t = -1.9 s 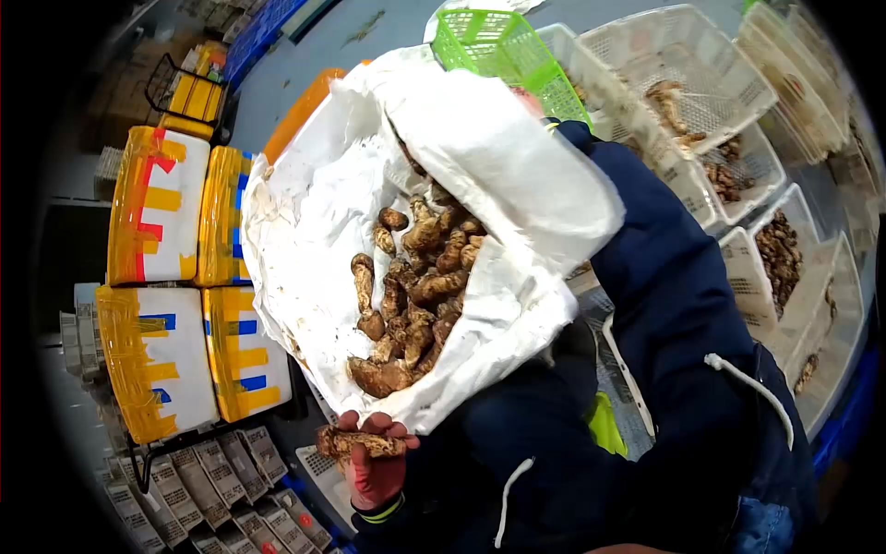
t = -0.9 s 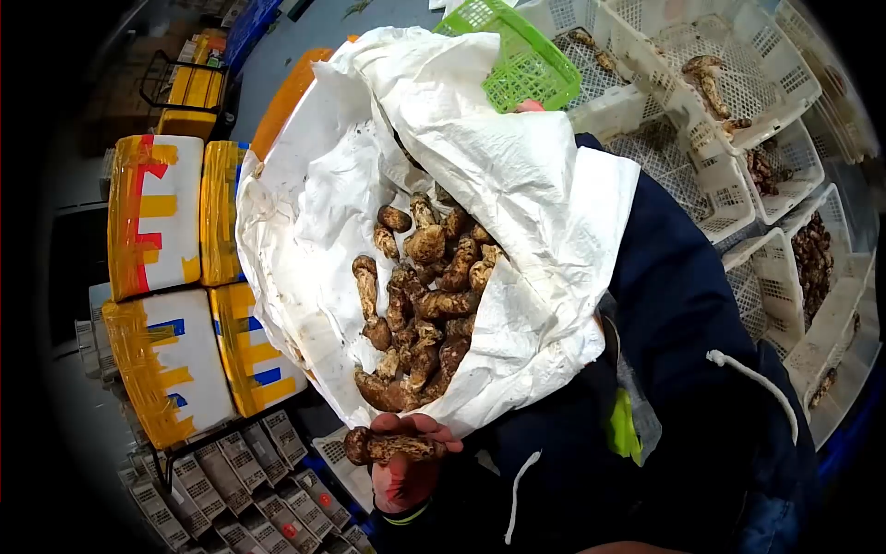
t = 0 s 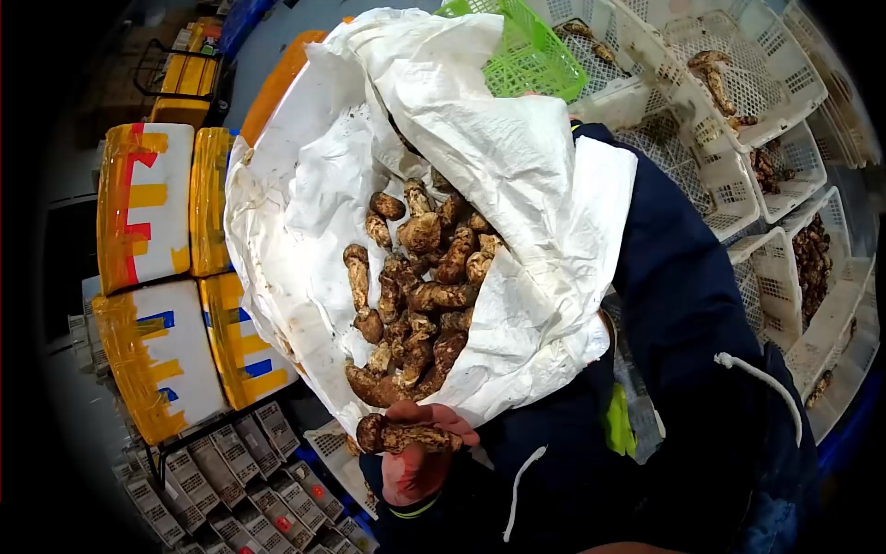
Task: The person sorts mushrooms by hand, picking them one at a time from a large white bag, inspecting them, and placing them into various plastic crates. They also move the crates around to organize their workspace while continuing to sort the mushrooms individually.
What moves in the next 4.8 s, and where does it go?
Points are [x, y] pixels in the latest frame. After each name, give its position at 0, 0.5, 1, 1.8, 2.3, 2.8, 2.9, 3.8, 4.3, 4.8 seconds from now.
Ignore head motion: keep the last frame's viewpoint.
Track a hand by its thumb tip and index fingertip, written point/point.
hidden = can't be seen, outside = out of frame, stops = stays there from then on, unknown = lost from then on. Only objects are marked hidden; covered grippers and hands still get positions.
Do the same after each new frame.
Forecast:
long brown mushroom: [407, 436] [410, 428] [413, 426] [410, 424] [424, 428] [421, 394] [461, 360] hidden hidden hidden
left hand: [407, 444]/[404, 407] [414, 442]/[409, 400] [410, 433]/[412, 390] [405, 431]/[406, 389] [417, 438]/[415, 392] [401, 395]/[420, 327] [415, 357]/[459, 286] [327, 425]/[363, 402] [294, 393]/[302, 377] [303, 396]/[315, 381]

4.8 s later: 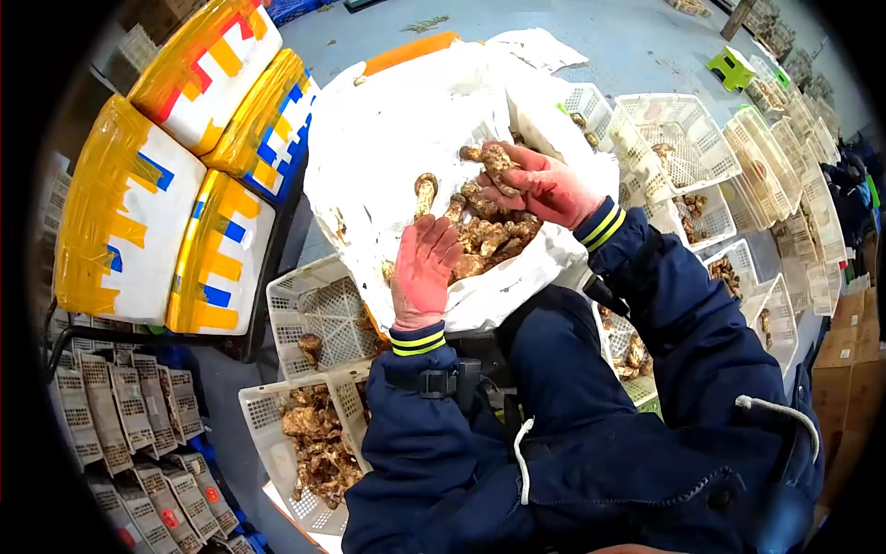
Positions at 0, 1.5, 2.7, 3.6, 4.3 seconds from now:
stubby mottled mushroom: [498, 166] [663, 295] [723, 391] [725, 396] [658, 347]
white crate with red mark: hidden [785, 451] [691, 509] [691, 520] [770, 522]
left hand: [404, 230]/[429, 215] [649, 283]/[646, 257] [738, 366]/[738, 372] [743, 365]/[747, 377] [657, 325]/[652, 298]
right hand: [516, 170]/[491, 145] [680, 315]/[692, 271] [657, 524]/[658, 515] [650, 533]/[647, 519] [710, 350]/[697, 308]

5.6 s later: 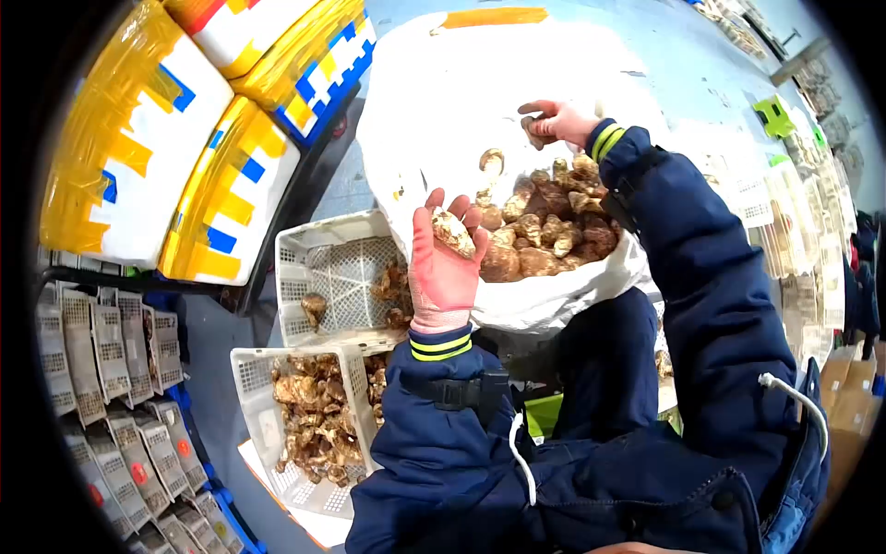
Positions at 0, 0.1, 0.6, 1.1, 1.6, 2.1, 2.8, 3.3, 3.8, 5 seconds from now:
stubby mottled mushroom: [453, 233] [470, 233] [542, 278] [613, 276] [545, 290] [529, 292] [597, 314] [582, 305] [508, 285] [555, 315]
small brown mushroom: [534, 132] [567, 138] [709, 273] [747, 313] hidden hidden hidden hidden hidden hidden
pale-stemmed mushroom: hidden hidden hidden hidden hidden hidden [622, 258] [680, 247] [672, 266] hidden
left hand: [416, 213]/[442, 194] [431, 211]/[469, 193] [513, 250]/[552, 234] [576, 242]/[616, 235] [541, 281]/[534, 241] [512, 273]/[525, 243] [614, 275]/[605, 250] [602, 287]/[592, 263] [492, 251]/[511, 243] [551, 281]/[559, 286]
right hand: [535, 127]/[522, 112] [578, 130]/[554, 108] [723, 284]/[707, 234] [754, 311]/[752, 301] [666, 202]/[651, 183] [614, 203]/[597, 175] [641, 252]/[630, 229] [688, 263]/[670, 233] [676, 253]/[677, 246] [692, 266]/[689, 204]

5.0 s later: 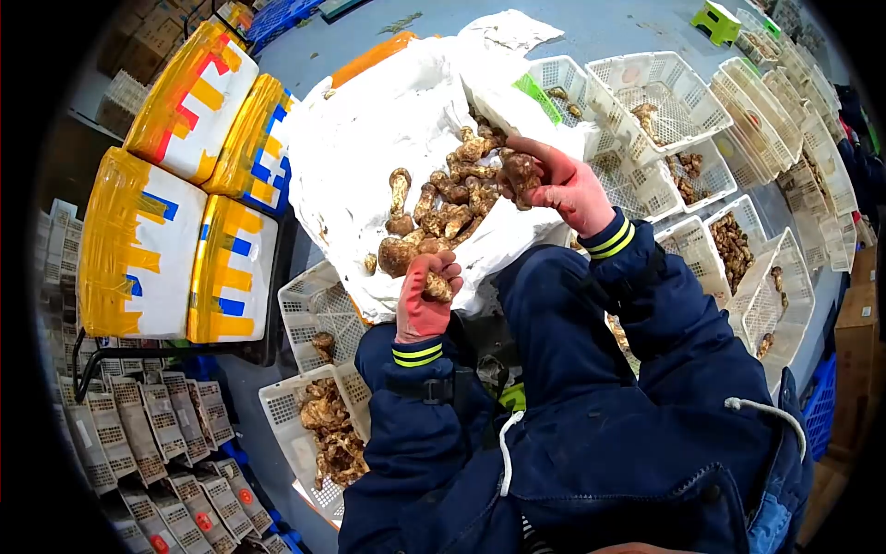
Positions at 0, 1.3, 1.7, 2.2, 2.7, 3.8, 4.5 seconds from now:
stubby mottled mushroom: [436, 285] [444, 292] [439, 279] [434, 280] [402, 291] [468, 317] [490, 328]
dark brown mushroom: [522, 176] [434, 236] [454, 244] [469, 208] hidden hidden hidden
slender round-capped mushroom: hidden hidden hidden hidden hidden [451, 194] [486, 236]
left hand: [419, 258]/[433, 260] [436, 256]/[427, 235] [455, 264]/[435, 234] [369, 262]/[408, 238] [370, 264]/[373, 249] [441, 266]/[476, 258] [471, 272]/[499, 270]
right hand: [534, 194]/[512, 139] [485, 238]/[468, 212] [467, 258]/[455, 214] [470, 215]/[464, 183] [483, 151]/[475, 141] [470, 210]/[448, 162] [506, 251]/[473, 198]

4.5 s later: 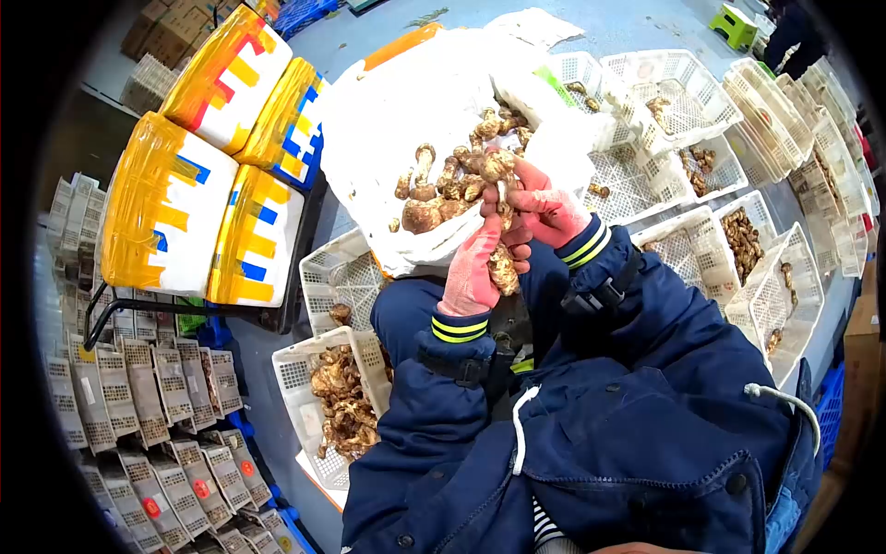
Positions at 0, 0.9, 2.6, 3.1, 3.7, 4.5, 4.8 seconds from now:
stubby mottled mushroom: [503, 270] [533, 264] [504, 265] [429, 266] [452, 256] [483, 242] [434, 253]
slender round-capped mushroom: [501, 183] [544, 179] [676, 295] hidden hidden hidden hidden
thick brown mushroom: hidden hidden hidden [516, 129] [482, 163] hidden hidden
left hand: [487, 215]/[513, 218] [526, 209]/[539, 213] [491, 217]/[513, 220] [416, 225]/[432, 219] [504, 179]/[508, 177] [471, 196]/[493, 198] [423, 210]/[442, 205]
right hand: [518, 190]/[492, 152] [568, 177]/[538, 155] [671, 267]/[682, 251] [514, 127]/[510, 113] [504, 139]/[491, 120] [635, 113]/[628, 101] [487, 131]/[469, 121]

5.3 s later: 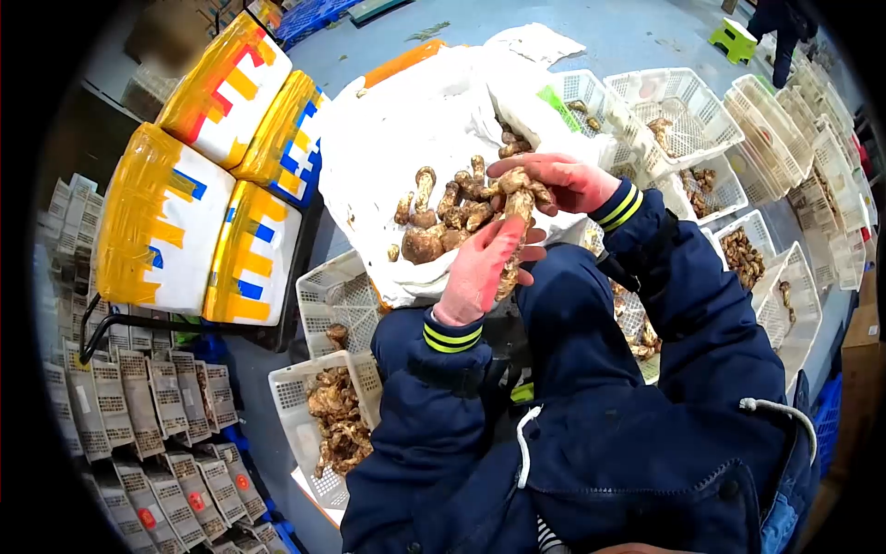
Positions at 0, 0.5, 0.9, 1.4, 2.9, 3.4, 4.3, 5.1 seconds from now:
stubby mottled mushroom: [507, 277] hidden hidden hidden [450, 262] [437, 281] [497, 286] [443, 304]
large pale-capped mushroom: [518, 198] [508, 205] [538, 197] [505, 210] hidden hidden hidden hidden
slim dark-capped mushroom: hidden hidden hidden hidden hidden [480, 157] [701, 248] hidden
left hand: [509, 219]/[525, 216] [519, 228]/[511, 229] [517, 250]/[511, 240] [512, 230]/[514, 224] [415, 230]/[433, 220] [408, 241]/[427, 233] [487, 227]/[501, 230] [426, 259]/[442, 250]
right hand: [531, 158]/[498, 164] [551, 209]/[525, 207] [545, 200]/[525, 202] [520, 239]/[523, 207] [543, 124]/[533, 113] [490, 125]/[474, 125] [714, 240]/[706, 237] [509, 169]/[505, 159]

